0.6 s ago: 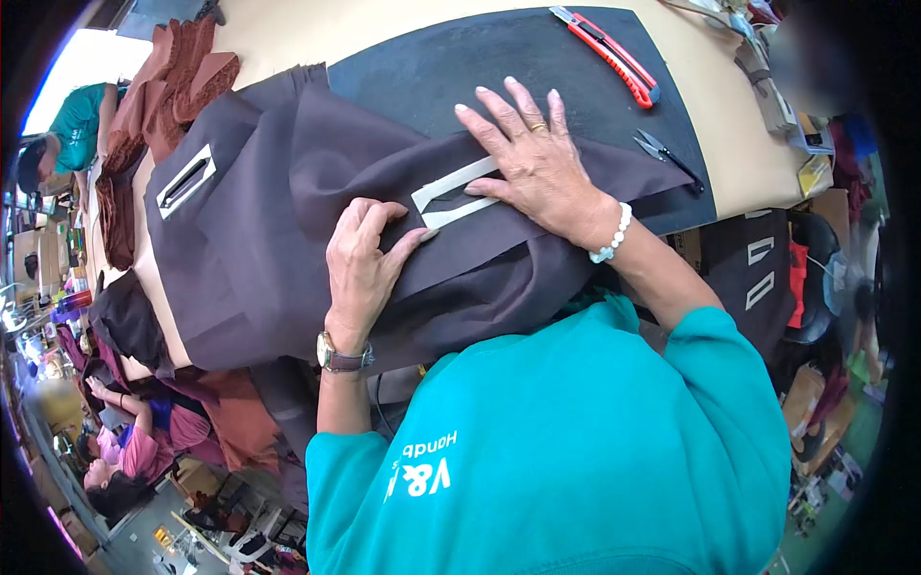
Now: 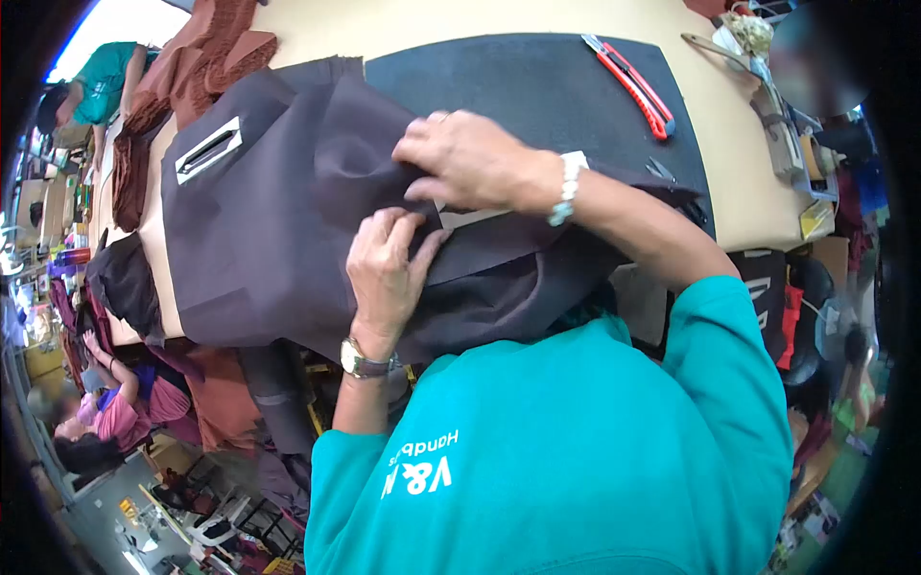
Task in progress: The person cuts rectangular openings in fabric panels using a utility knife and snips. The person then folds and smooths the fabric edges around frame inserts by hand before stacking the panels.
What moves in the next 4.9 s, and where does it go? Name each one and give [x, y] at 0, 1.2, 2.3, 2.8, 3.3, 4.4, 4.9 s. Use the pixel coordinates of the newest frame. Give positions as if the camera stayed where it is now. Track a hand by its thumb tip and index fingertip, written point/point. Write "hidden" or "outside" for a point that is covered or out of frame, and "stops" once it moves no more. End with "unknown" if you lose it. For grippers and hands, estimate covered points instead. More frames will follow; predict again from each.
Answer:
dark brown fabric panel with white-framed openings: [453, 230] [489, 129] [493, 137] [486, 147] [481, 159] [419, 206] [276, 302]
left hand: [437, 235]/[419, 221] [550, 182]/[535, 170] [511, 197]/[516, 183] [469, 229]/[462, 221] [444, 250]/[427, 240] [257, 195]/[253, 190] [225, 452]/[220, 447]
right hand: [421, 193]/[412, 159] [682, 119]/[688, 84] [588, 173]/[585, 164] [556, 157]/[553, 96] [519, 178]/[512, 117] [388, 196]/[375, 153] [343, 380]/[324, 368]

